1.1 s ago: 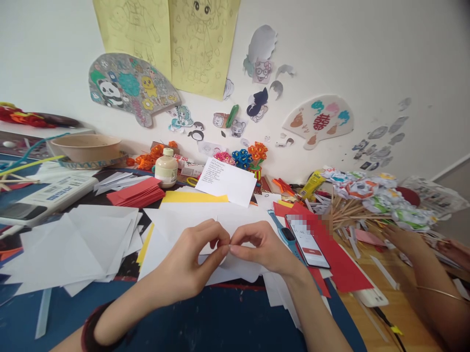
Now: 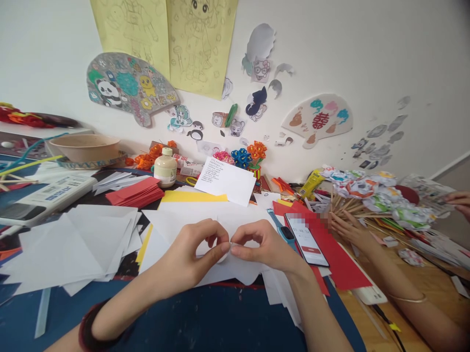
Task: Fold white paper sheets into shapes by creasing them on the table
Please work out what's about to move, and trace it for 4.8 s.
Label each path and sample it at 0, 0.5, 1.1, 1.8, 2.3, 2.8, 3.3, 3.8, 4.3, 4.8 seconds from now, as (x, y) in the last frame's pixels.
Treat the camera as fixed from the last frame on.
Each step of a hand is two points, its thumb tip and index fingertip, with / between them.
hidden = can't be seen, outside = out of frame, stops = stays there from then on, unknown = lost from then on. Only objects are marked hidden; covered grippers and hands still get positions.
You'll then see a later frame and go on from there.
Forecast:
white paper sheet: (200, 240) (201, 239) (200, 240) (202, 240) (201, 241) (201, 242) (200, 242) (194, 229) (196, 262) (198, 265)
white paper strip: hidden hidden hidden hidden hidden (247, 261) (247, 260) (270, 214) (236, 220) (228, 220)
left hand: (231, 243)/(226, 251) (229, 249)/(225, 256) (230, 247)/(227, 258) (230, 247)/(225, 255) (231, 244)/(225, 254) (229, 246)/(224, 255) (226, 238)/(222, 245) (215, 234)/(211, 235) (202, 238)/(200, 238) (205, 240)/(204, 220)
right hand: (232, 251)/(229, 251) (231, 254)/(230, 255) (232, 255)/(232, 255) (231, 253)/(232, 256) (232, 253)/(231, 253) (231, 252)/(232, 253) (237, 240)/(237, 243) (314, 198)/(312, 196) (231, 246)/(230, 241) (215, 289)/(223, 284)

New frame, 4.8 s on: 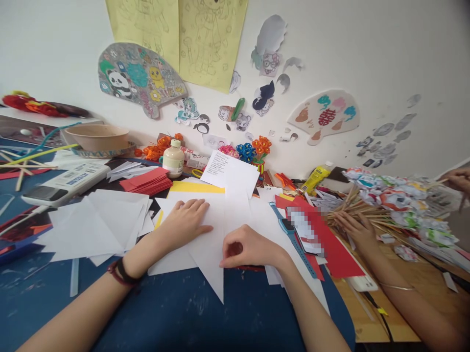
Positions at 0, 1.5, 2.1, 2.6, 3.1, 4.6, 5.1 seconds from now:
white paper sheet: (206, 246) (205, 209) (193, 200) (230, 211) (230, 214) stops
left hand: (211, 226)/(210, 209) (203, 195)/(208, 195) (163, 173)/(168, 174) (189, 183)/(186, 199) (180, 179)/(188, 198) (184, 189)/(183, 197) (179, 183)/(182, 198)
right hand: (222, 266)/(229, 263) (232, 246)/(227, 204) (226, 246)/(217, 208) (261, 201)/(257, 203) (262, 201)/(258, 201) stops

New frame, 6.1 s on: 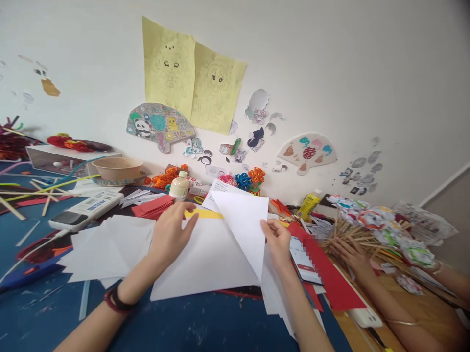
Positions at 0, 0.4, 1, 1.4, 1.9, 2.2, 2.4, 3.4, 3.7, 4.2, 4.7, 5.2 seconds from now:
white paper sheet: (245, 224) (238, 224) (236, 248) (242, 255) (236, 246) (230, 235) (235, 226) (239, 235) (239, 231) (224, 254) (227, 272) (225, 276)
left hand: (198, 215)/(196, 210) (243, 232)/(240, 217) (233, 229)/(235, 222) (230, 227)/(231, 221) (227, 233)/(229, 222) (214, 223)/(212, 213) (210, 217)/(207, 206) (201, 215)/(201, 213) (195, 201)/(204, 203) (204, 212)/(210, 206) (201, 241)/(203, 240) (195, 231)/(204, 226)
right hand: (262, 223)/(263, 230) (241, 235)/(242, 231) (233, 246)/(238, 226) (241, 239)/(240, 225) (241, 236)/(239, 226) (250, 230)/(252, 220) (254, 227)/(253, 223) (259, 231)/(258, 227) (255, 232)/(254, 231) (259, 227)/(255, 235) (212, 245)/(208, 224) (205, 242)/(203, 226)

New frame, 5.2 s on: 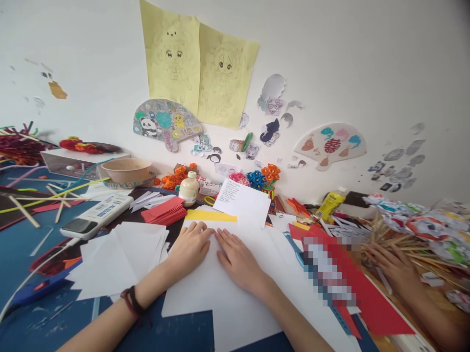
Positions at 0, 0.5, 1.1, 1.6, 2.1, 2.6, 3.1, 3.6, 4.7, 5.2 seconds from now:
left hand: (207, 238)/(216, 232) (205, 242)/(211, 244) (201, 240)/(211, 240) (199, 241)/(211, 238) (197, 241)/(210, 241) (196, 243)/(209, 243) (198, 245)/(208, 245) (198, 246)/(206, 248) (192, 240)/(201, 242) (203, 245)/(208, 248)
right hand: (219, 251)/(215, 232) (222, 252)/(215, 236) (204, 276)/(215, 240) (210, 267)/(215, 242) (208, 262)/(210, 240) (209, 257)/(210, 237) (209, 254)/(209, 236) (211, 251)/(211, 234) (224, 248)/(217, 236) (227, 249)/(222, 233)

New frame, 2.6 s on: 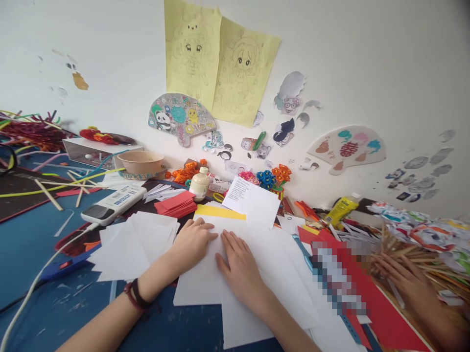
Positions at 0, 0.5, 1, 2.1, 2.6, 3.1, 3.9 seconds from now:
white paper sheet: (254, 287) (253, 287) (254, 287) (256, 289) (255, 288) (257, 288) (254, 276)
left hand: (207, 237)/(218, 238) (209, 239)/(217, 240) (208, 240)/(215, 243) (203, 234)/(211, 237) (214, 240)/(218, 244) outside/(258, 312) (244, 330)/(254, 303)
right hand: (219, 252)/(220, 233) (219, 249)/(219, 232) (221, 246)/(221, 230) (234, 244)/(227, 232) (237, 245)/(232, 229) (273, 278)/(264, 262) outside/(265, 284)

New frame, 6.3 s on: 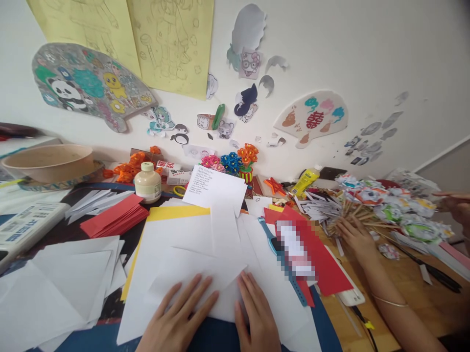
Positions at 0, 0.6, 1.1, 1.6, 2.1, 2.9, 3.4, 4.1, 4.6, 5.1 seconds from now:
left hand: (185, 316)/(220, 294) (182, 317)/(219, 292) (183, 315)/(221, 292) (183, 315)/(221, 293) (184, 315)/(220, 293) (191, 290)/(197, 261) (189, 289)/(197, 261) (188, 293)/(199, 267) unknown
right hand: (239, 303)/(239, 276) (237, 301)/(239, 272) (237, 300)/(240, 271) (236, 300)/(238, 271) (230, 298)/(229, 272) (218, 292)/(215, 267) (209, 292)/(214, 266) (208, 292)/(204, 262) (218, 290)/(205, 260) (216, 291)/(205, 260)

